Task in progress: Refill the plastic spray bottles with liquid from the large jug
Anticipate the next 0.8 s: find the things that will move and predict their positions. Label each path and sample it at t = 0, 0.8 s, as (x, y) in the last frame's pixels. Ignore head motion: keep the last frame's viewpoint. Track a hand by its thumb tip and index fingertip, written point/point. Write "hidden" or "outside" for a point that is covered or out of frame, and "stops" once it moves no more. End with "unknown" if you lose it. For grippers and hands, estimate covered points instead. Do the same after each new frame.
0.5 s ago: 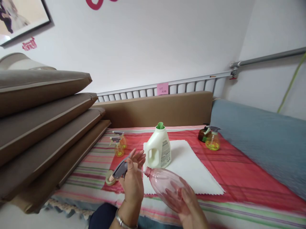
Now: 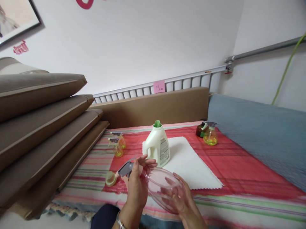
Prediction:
clear pink spray bottle: (164, 188) (161, 198)
left hand: (136, 159)/(146, 158) (141, 159)/(148, 172)
right hand: (174, 187)/(174, 174) (179, 197)/(163, 185)

